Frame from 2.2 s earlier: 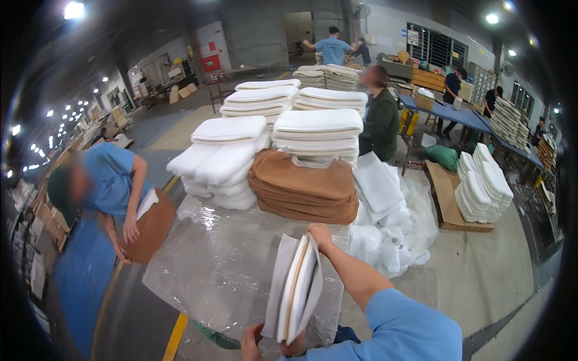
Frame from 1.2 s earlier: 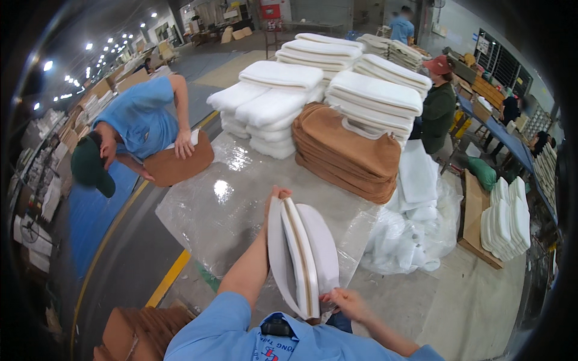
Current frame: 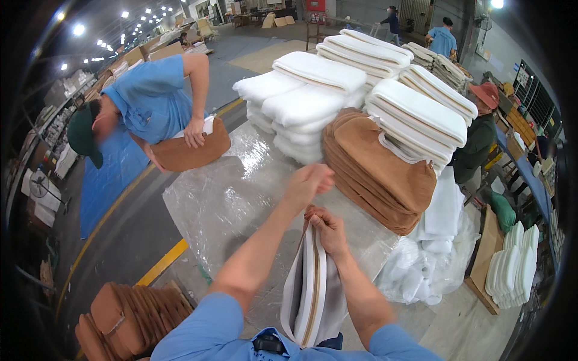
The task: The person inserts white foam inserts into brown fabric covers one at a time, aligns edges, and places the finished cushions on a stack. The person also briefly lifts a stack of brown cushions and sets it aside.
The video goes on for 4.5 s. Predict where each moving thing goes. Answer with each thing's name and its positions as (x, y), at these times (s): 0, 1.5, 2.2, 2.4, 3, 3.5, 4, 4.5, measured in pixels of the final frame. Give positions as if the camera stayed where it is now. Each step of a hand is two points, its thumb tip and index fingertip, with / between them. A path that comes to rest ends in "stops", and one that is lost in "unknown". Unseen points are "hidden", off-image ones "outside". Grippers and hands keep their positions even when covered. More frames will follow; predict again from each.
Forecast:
brown cushion with foam insert: (312, 284) (324, 286) (327, 252) (328, 255) (319, 269) (315, 273) (287, 274) (287, 265)
left hand: (325, 169)/(332, 177) (321, 241)/(335, 252) (326, 198)/(331, 216) (328, 198)/(335, 217) (320, 199)/(331, 203) (296, 271)/(304, 267) (273, 276)/(257, 256) (272, 242)/(277, 243)
right hand: (312, 216)/(309, 216) (340, 246)/(336, 247) (337, 231)/(332, 233) (337, 233)/(331, 234) (359, 227)/(346, 224) (335, 262)/(336, 256) (320, 270)/(323, 263) (322, 255)/(315, 242)

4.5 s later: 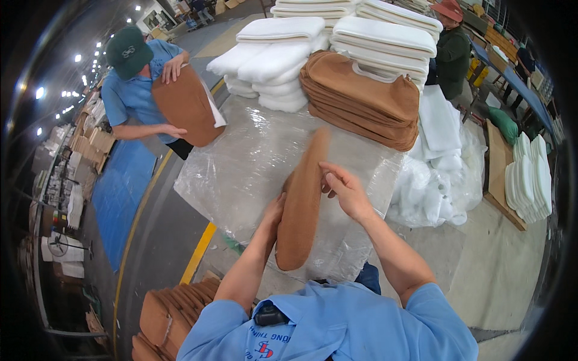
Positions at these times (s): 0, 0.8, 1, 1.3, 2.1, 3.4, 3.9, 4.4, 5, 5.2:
brown cushion with foam insert: (303, 203) (335, 216) (326, 219) (328, 226) (316, 218) (322, 230) (330, 232) (330, 248) (274, 299) (265, 313)
left hand: (284, 190)/(290, 191) (263, 205)/(282, 207) (246, 229)/(268, 226) (249, 235)/(271, 235) (251, 238)/(248, 221) (243, 236)/(249, 227) (243, 241)/(254, 232) (282, 289)/(291, 277) outside/(235, 359) outside
right hand: (328, 175)/(318, 167) (408, 161)/(396, 176) (401, 170)/(385, 181) (403, 186)/(385, 192) (393, 167)/(377, 171) (399, 176)/(376, 182) (394, 192)/(380, 187) (368, 193)/(364, 197) (290, 264)/(286, 261) (278, 292)/(277, 287)

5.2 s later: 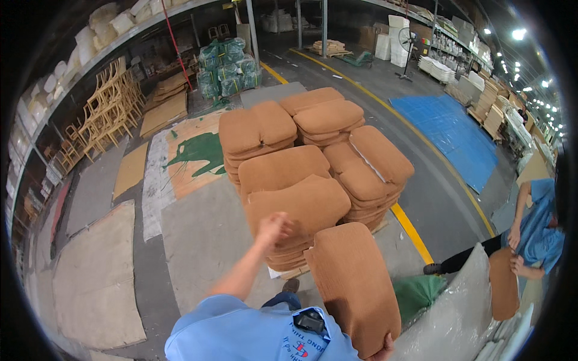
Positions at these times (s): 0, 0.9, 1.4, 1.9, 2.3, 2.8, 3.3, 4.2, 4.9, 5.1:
brown cushion with foam insert: (355, 287) (315, 157) (307, 171) (328, 188) stops
left hand: (285, 210)/(288, 216) (251, 176)/(247, 181) (249, 176)/(241, 180) (324, 225)/(329, 213) (341, 344)/(350, 342) outside outside outside (404, 316)/(395, 320) (405, 312)/(396, 316)
right hand: (391, 333)/(386, 325) (360, 194)/(358, 193) (344, 195)/(349, 197) (328, 293)/(339, 293) outside outside unknown

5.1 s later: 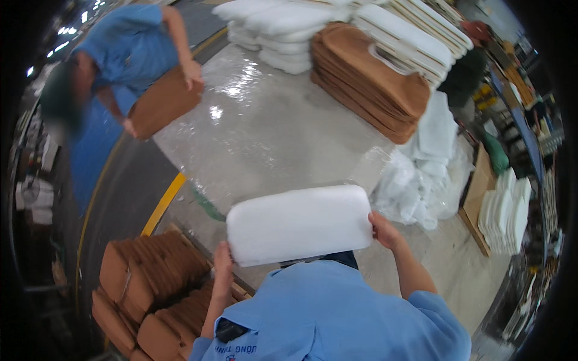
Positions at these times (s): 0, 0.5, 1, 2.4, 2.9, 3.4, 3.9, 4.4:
white foam insert: (300, 225) (300, 225) (300, 224) (296, 229) (298, 230) (292, 238) (292, 243) (292, 243)
brown fabric cover: (375, 70) (375, 70) (375, 70) (373, 71) (359, 58) (349, 161) (306, 151) (264, 162)
left hand: (221, 238)/(231, 238) (213, 222)/(222, 225) (221, 208)/(235, 211) (290, 248)/(289, 222) (296, 249)/(296, 224) (307, 256)/(299, 231) (256, 196)/(258, 182) (221, 141)/(218, 130)
right hand: (370, 213)/(362, 213) (383, 199)/(368, 206) (370, 185)/(358, 193) (381, 99)/(388, 88) (400, 64)/(398, 57) (334, 108)/(329, 107) (322, 86)/(317, 87) (315, 167)/(310, 148)

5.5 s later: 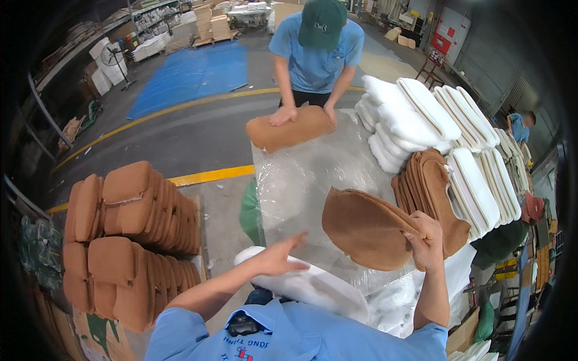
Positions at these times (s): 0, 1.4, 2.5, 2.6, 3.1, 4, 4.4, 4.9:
brown fabric cover: (372, 230) (353, 256) (333, 287) (327, 282) (319, 286) (282, 271) (289, 263) (298, 273)
left hand: (304, 268)/(306, 236) (336, 249)/(356, 246) (291, 263)/(308, 268) (280, 266)/(296, 269) (269, 268)/(279, 270) (242, 262)/(251, 262) (252, 253)/(257, 256) (258, 273)/(262, 263)
right hand: (403, 230)/(404, 228) (384, 238)/(384, 236) (300, 245)/(297, 247) (288, 246)/(285, 255) (279, 274)/(288, 283) (239, 256)/(247, 254) (252, 248)/(252, 244) (381, 292)/(355, 266)

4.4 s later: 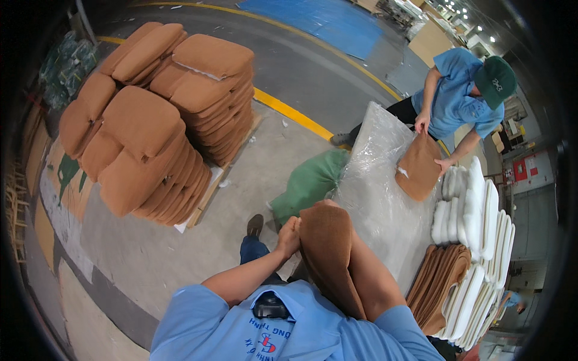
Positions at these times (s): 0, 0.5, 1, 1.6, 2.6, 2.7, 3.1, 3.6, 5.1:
brown fabric cover: (328, 253) (339, 271) (369, 262) (379, 255) (360, 300) (356, 298) (343, 293) (352, 302) (364, 315)
left hand: (300, 218)/(300, 224) (291, 240)/(298, 232) (310, 233)/(321, 224) (311, 227)/(316, 225) (315, 178)/(319, 177) (337, 182)/(338, 182) (320, 215)/(310, 216) (356, 296)/(352, 305) (355, 324)/(349, 319)
right hand: (308, 217)/(307, 212) (403, 332)/(394, 300) (422, 289)/(416, 295) (424, 292)/(421, 298) (342, 349)/(353, 345) (335, 348)/(347, 345) (335, 348)/(346, 346) (339, 347)/(345, 344) (350, 345)/(365, 344)

